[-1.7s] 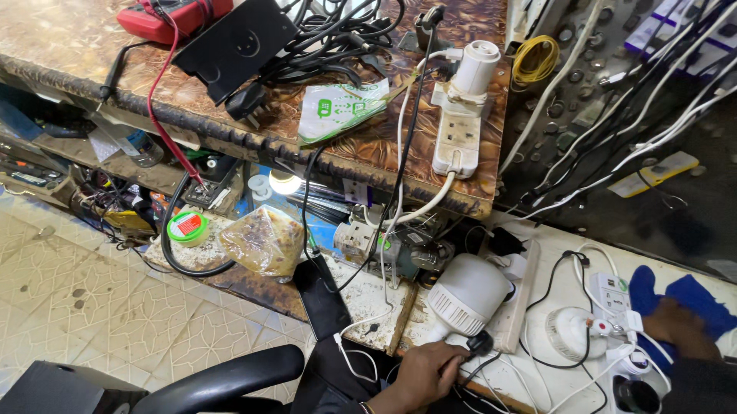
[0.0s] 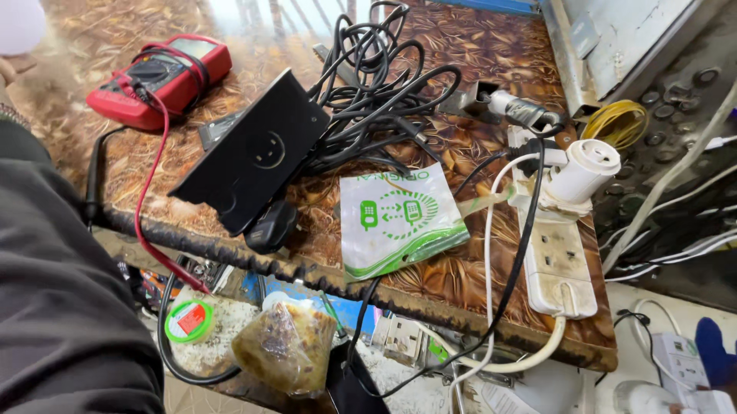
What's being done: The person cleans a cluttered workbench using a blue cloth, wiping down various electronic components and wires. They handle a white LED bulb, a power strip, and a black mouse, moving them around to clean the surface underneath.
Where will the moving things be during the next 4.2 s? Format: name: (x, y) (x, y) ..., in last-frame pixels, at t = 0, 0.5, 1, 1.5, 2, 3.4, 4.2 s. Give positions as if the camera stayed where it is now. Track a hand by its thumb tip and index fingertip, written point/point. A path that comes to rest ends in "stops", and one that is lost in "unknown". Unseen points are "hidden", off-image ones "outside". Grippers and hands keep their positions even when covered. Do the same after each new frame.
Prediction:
small white LED bulb: hidden hidden hidden outside (631, 403) outside outside

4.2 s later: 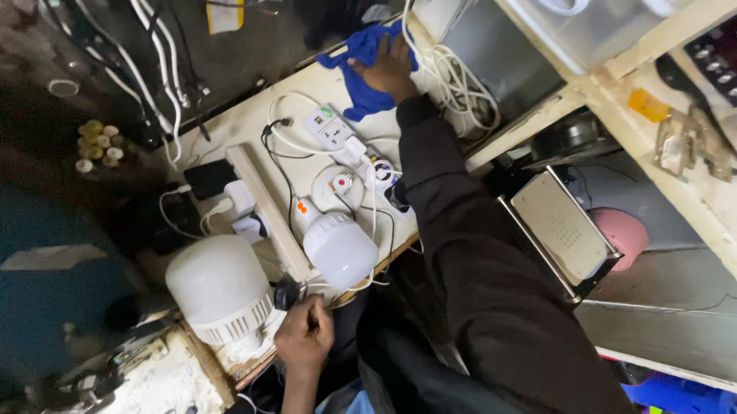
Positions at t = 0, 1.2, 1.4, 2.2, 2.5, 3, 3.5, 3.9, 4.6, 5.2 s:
blue cloth: (366, 63) (374, 123) stops
white plug adapter: (355, 149) (325, 133) (286, 161) (285, 191) stops
white USB charger: (381, 173) (381, 173) (379, 173) (369, 174) (375, 172) (371, 162) (365, 160) (289, 147) (295, 165) (295, 165)
right hand: (339, 59)/(386, 28) (315, 156)/(325, 135) (285, 189)/(284, 156) (378, 202)/(364, 166) (380, 200)/(375, 167) (378, 194)/(359, 163) (373, 195)/(355, 176) (266, 179)/(292, 140) (413, 210)/(386, 179) (397, 213)/(377, 189)

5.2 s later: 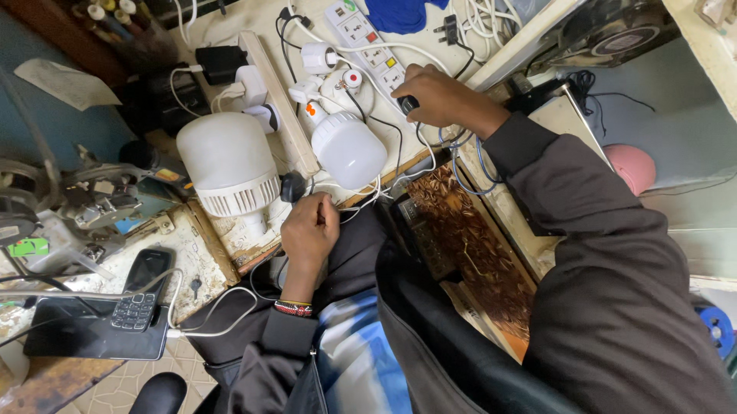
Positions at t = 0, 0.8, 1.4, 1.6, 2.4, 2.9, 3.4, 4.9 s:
blue cloth: (400, 13) (400, 13) (400, 13) (400, 13) (400, 13) outside outside (386, 60)
black power adapter: (408, 103) (409, 77) (308, 105) stops
right hand: (413, 126)/(394, 101) (427, 93)/(394, 75) (310, 86)/(306, 60) (386, 86)/(385, 67) (403, 149)/(394, 141) (383, 9)/outside outside (370, 84)/(369, 32)

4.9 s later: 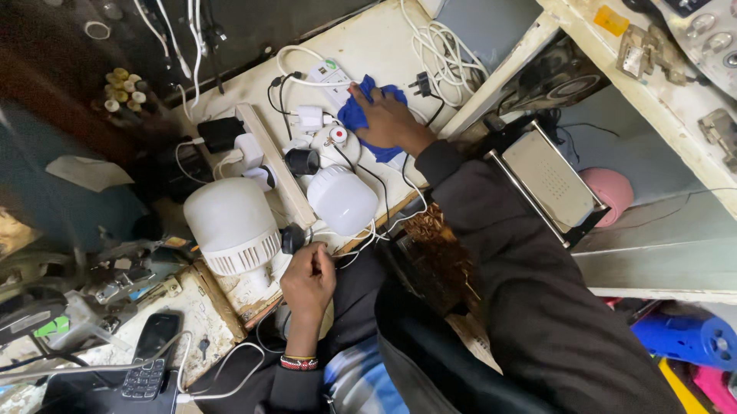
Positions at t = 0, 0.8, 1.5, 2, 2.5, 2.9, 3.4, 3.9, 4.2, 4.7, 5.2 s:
blue cloth: (368, 115) (368, 99) (383, 119) (380, 123) (285, 87) (283, 116) stops
black three-pin plug: (423, 84) (423, 84) (423, 84) (423, 84) (423, 84) (423, 84) (397, 67) (383, 164) (369, 173) stops
right hand: (356, 137)/(351, 93) (337, 120)/(333, 83) (376, 160)/(380, 119) (367, 145)/(374, 121) (283, 59)/(308, 23) (357, 86)/(365, 61) (398, 85)/(412, 76) (406, 175)/(398, 181) (390, 170)/(383, 170) (395, 78)/(383, 88) (408, 42)/(463, 22)

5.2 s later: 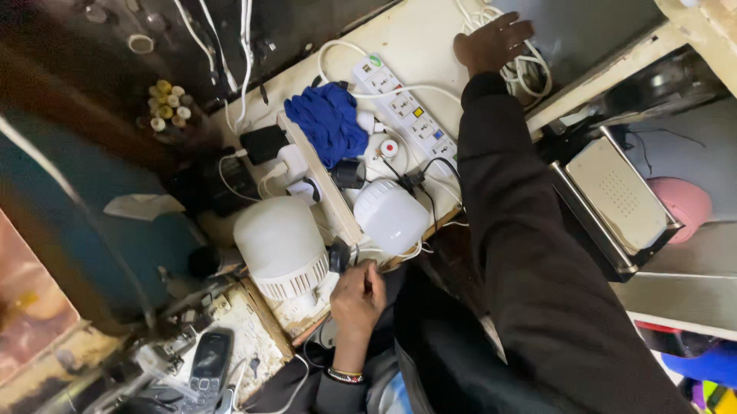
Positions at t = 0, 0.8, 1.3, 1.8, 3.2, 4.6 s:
white power strip with coloured switches: (409, 113) (409, 113) (409, 113) (409, 113) (403, 116) (440, 84)
coiled white cable: (512, 55) (495, 20) (490, 6) (507, 25) stops
right hand: (460, 31)/(527, 7) outside (461, 7)/outside (395, 105)/(401, 87) (347, 75)/(338, 52) (456, 23)/(456, 11)

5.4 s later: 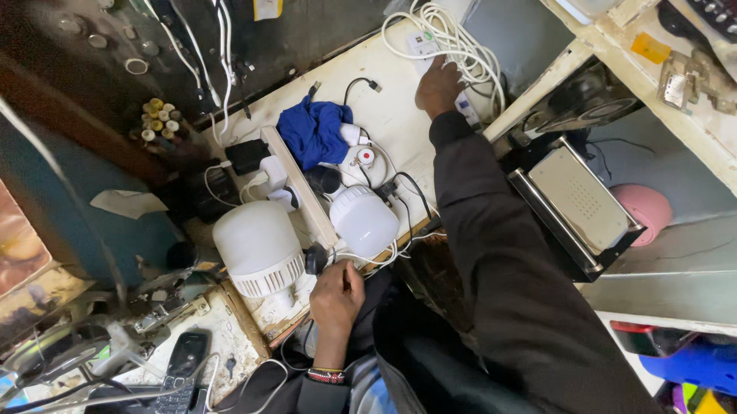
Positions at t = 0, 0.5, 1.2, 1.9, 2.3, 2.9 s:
white power strip with coloured switches: (447, 80) (427, 68) stops
right hand: (425, 101)/(448, 55) (400, 91)/(416, 76) (419, 18)/(429, 1) (402, 18)/(455, 13) (428, 12)/(447, 14) (439, 32)/(464, 15)

